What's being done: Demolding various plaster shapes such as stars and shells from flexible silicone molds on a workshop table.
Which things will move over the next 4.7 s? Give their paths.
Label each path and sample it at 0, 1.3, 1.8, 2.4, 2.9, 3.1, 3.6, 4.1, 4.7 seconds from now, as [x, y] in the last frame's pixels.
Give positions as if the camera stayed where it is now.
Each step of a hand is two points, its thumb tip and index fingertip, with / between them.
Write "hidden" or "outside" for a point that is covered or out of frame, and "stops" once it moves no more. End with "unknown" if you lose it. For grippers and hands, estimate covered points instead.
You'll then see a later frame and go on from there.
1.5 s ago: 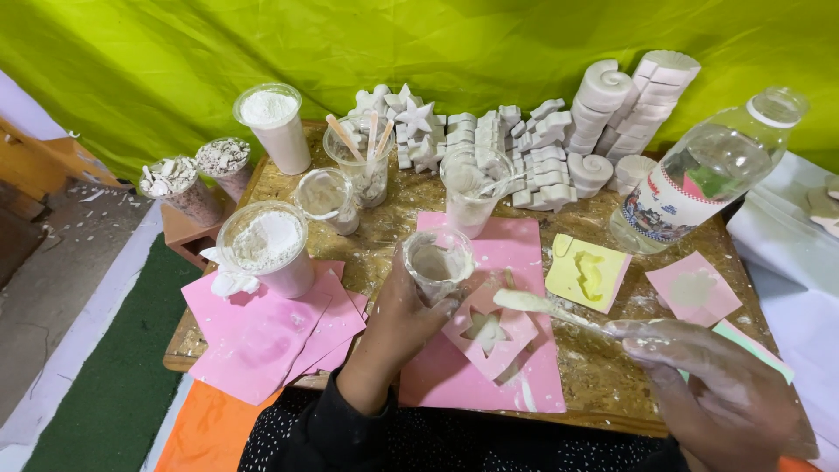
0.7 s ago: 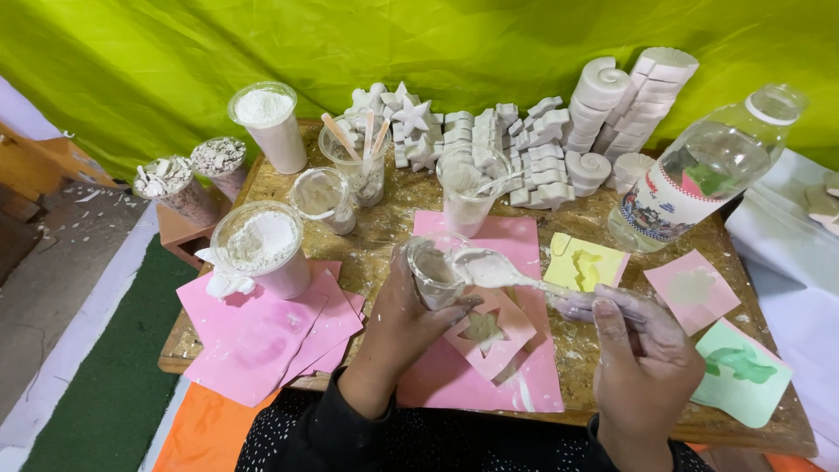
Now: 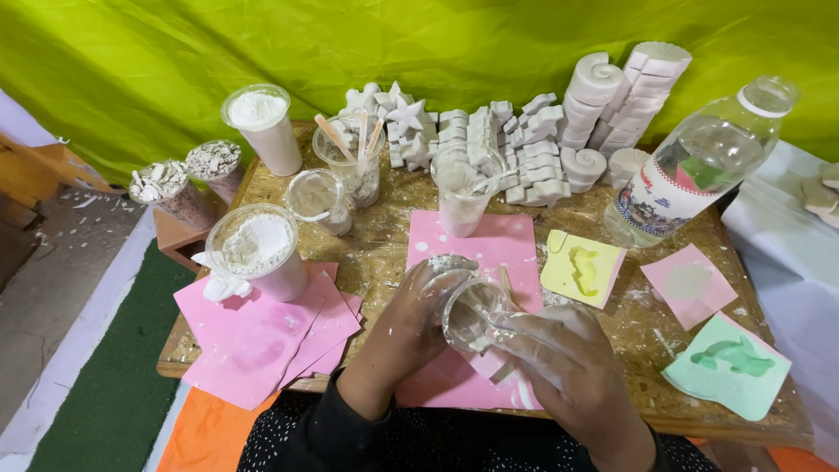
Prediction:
small clear plastic mixing cup: [477, 315] [427, 257] stops
plaster-coated spoon: [496, 323] [435, 274] stops
pink silicone star mold: [492, 357] [484, 329] [484, 329] [485, 334] [485, 337] [500, 337] [612, 368] [628, 347] [626, 341]
left hand: [473, 323]/[470, 273] [423, 314]/[386, 341] [443, 323]/[421, 342] [442, 334]/[424, 346] [438, 333]/[417, 348] [450, 337]/[435, 347] [560, 356]/[534, 372] [577, 330]/[554, 344] [542, 343]/[535, 343]
right hand: [506, 361]/[497, 333] [515, 310]/[518, 307] [515, 310]/[518, 315] [512, 313]/[519, 319] [515, 315]/[519, 316] [531, 316]/[535, 320] [649, 350]/[658, 363] [669, 334]/[672, 346] [671, 334]/[666, 343]

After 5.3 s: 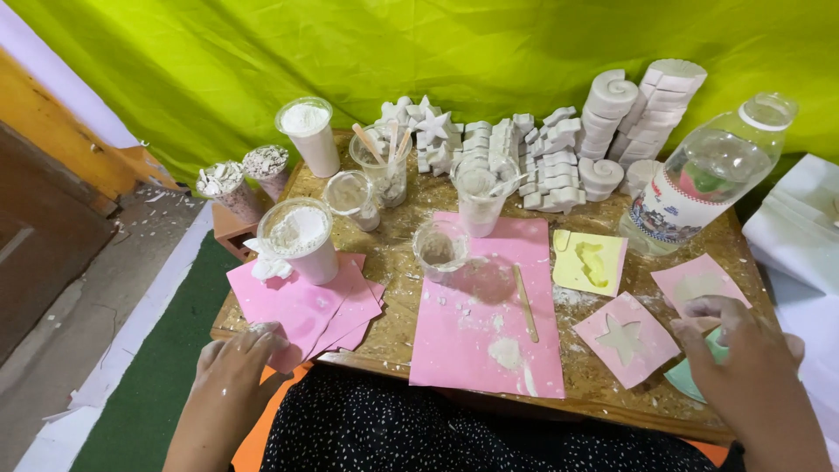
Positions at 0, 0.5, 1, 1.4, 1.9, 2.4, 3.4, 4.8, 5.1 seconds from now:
wide plastic cup of plaster powder: [302, 240] [300, 240] [302, 235] [295, 226] [295, 219] stops
stained pink foam sheet: [296, 307] [296, 307] [296, 307] [296, 307] [296, 307] [296, 307] [511, 368] [719, 352] [792, 306]
left hand: [286, 379]/[286, 348] [326, 279]/[261, 233] [335, 260]/[299, 235] [315, 258]/[295, 249] [310, 253]/[288, 236] [321, 295]/[284, 263] [486, 398]/[487, 391] [549, 351]/[543, 347] [548, 350]/[545, 342]
right hand: [680, 323]/[687, 320] [676, 321]/[686, 308] [683, 323]/[689, 307] [679, 320]/[686, 307] [672, 318]/[689, 302] [677, 322]/[691, 306] [561, 451]/[560, 350] [753, 395]/[747, 373] [794, 337]/[803, 328]

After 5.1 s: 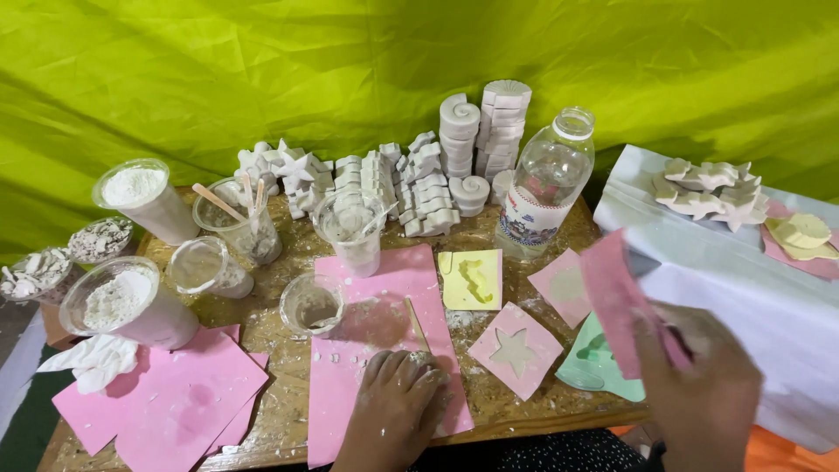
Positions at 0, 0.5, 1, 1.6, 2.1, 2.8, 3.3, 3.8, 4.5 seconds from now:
stained pink foam sheet: [624, 304] [542, 360] [536, 379] [676, 297] [545, 353] [624, 310] [499, 388] [543, 358] [520, 422]
right hand: [643, 320]/[648, 308] [569, 385]/[571, 374] [567, 377]/[563, 366] [682, 315]/[696, 309] [570, 375]/[572, 363] [625, 334]/[630, 347] [532, 401]/[533, 397] [574, 351]/[573, 341] [548, 406]/[542, 399]

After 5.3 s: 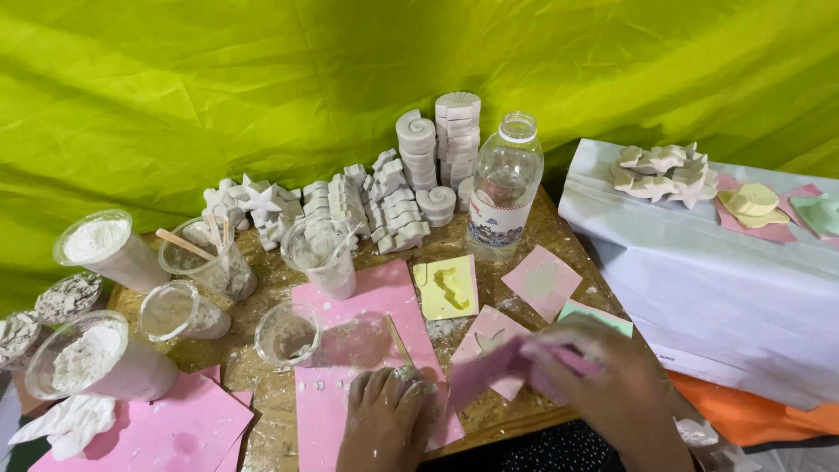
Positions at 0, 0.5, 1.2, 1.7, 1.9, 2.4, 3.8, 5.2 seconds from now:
stained pink foam sheet: [509, 367] [582, 282] [540, 311] [532, 321] [516, 327] [561, 282] [435, 377] [519, 322]
green silicone dolphin mold: [594, 319] [594, 319] [594, 319] [594, 319] [594, 319] [594, 319] [512, 289] [464, 260]
left hand: [435, 407]/[429, 386] [435, 401]/[428, 389] [437, 401]/[430, 385] [434, 397]/[427, 388] [435, 399]/[431, 386] [435, 398]/[430, 386] [393, 391]/[393, 368] [353, 392]/[362, 365]
right hand: [534, 360]/[528, 346] [595, 299]/[599, 298] [564, 310]/[569, 304] [549, 337]/[550, 338] [546, 321]/[551, 310] [585, 290]/[588, 293] [541, 288]/[537, 272] [562, 327]/[557, 321]

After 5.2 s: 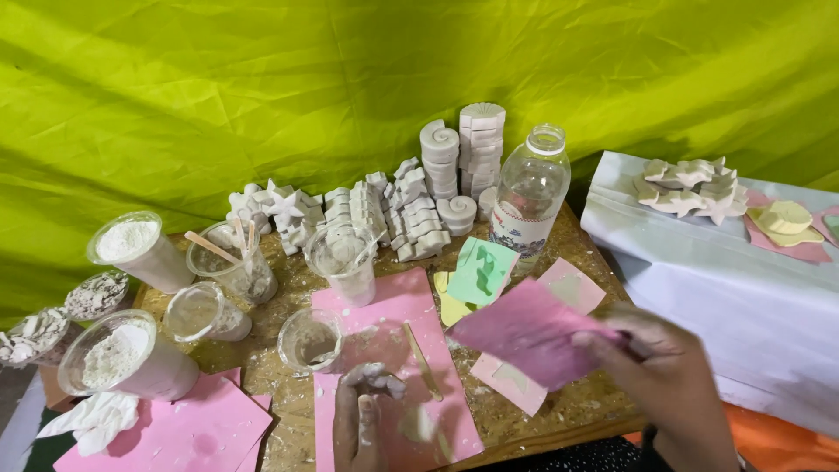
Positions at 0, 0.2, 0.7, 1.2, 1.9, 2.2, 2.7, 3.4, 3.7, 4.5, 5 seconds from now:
stained pink foam sheet: [535, 333] [625, 277] [539, 333] [494, 388] [450, 427] [456, 423] [454, 425] [468, 386] [530, 335] [564, 299] [556, 296]
pink silicone shell mold: [570, 287] [570, 287] [570, 287] [570, 287] [570, 287] [558, 293] [564, 304] [566, 294] [566, 294] hidden hidden
left hand: [366, 399]/[375, 372] [370, 391]/[383, 373] [405, 384]/[405, 375] [413, 412]/[403, 366] [389, 407]/[395, 398] [392, 407]/[395, 400] [392, 407]/[395, 398] [400, 406]/[404, 403] [401, 403]/[412, 396] [403, 403]/[412, 398] [408, 404]/[416, 399]
right hand: [580, 339]/[574, 333] [634, 307]/[627, 297] [578, 347]/[572, 330] [530, 386]/[521, 374] [599, 277]/[599, 277] [591, 292]/[594, 283] [595, 311]/[600, 299] [505, 378]/[501, 362] [579, 334]/[575, 316] [586, 341]/[576, 306] [585, 338]/[545, 312]

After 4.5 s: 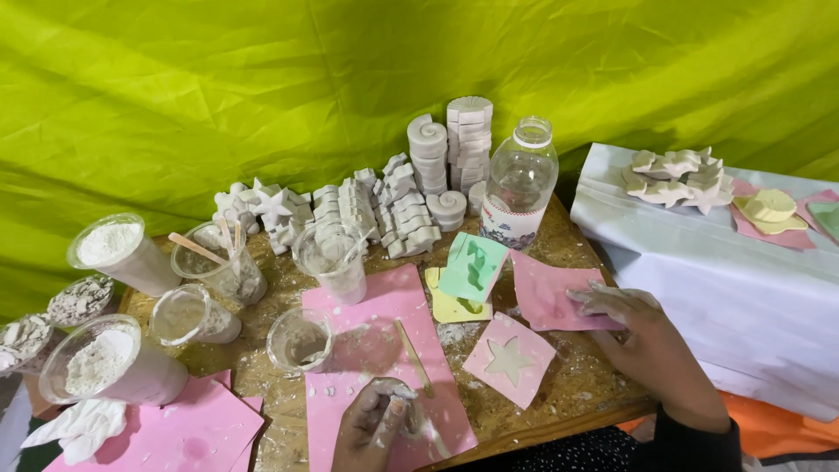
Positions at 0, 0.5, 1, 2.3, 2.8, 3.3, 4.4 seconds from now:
stained pink foam sheet: [561, 294] [554, 291] [549, 288] [647, 237] [644, 226] [645, 234] [645, 234]
right hand: [583, 335]/[573, 300] [582, 332]/[542, 307] [551, 323]/[530, 288] [701, 242]/[689, 224] [692, 237]/[705, 214] [746, 283]/[739, 266] [813, 269]/[821, 286]

